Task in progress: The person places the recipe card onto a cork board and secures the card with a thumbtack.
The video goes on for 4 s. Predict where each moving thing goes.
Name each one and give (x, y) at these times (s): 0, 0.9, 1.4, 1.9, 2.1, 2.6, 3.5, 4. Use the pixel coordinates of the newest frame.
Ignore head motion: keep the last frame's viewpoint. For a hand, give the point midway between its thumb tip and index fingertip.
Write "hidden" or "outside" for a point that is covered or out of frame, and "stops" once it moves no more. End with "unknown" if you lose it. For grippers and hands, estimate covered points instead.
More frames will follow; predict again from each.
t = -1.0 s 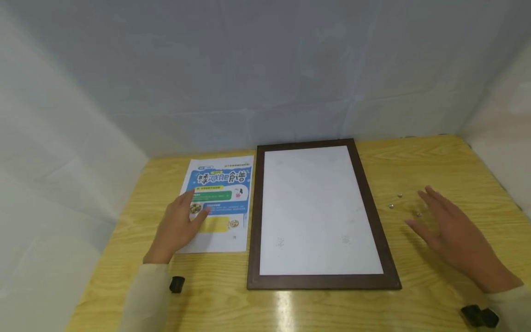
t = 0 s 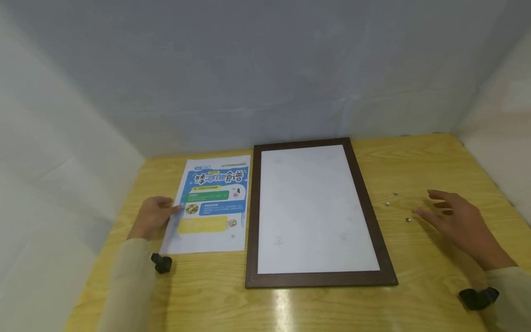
metal thumbtack: (414, 210) (414, 210) (420, 202) (409, 219) (400, 209) (368, 200) (284, 177) (259, 179)
right hand: (411, 200) (411, 212) (414, 203) (401, 220) (395, 212) (367, 202) (291, 181) (269, 181)

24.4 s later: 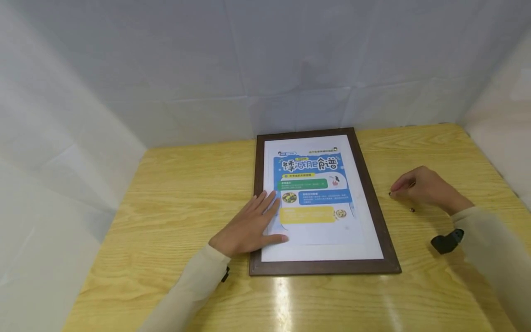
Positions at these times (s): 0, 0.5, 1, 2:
metal thumbtack: (391, 193) (388, 192) (370, 186) (320, 204)
right hand: (378, 193) (376, 191) (359, 187) (312, 206)

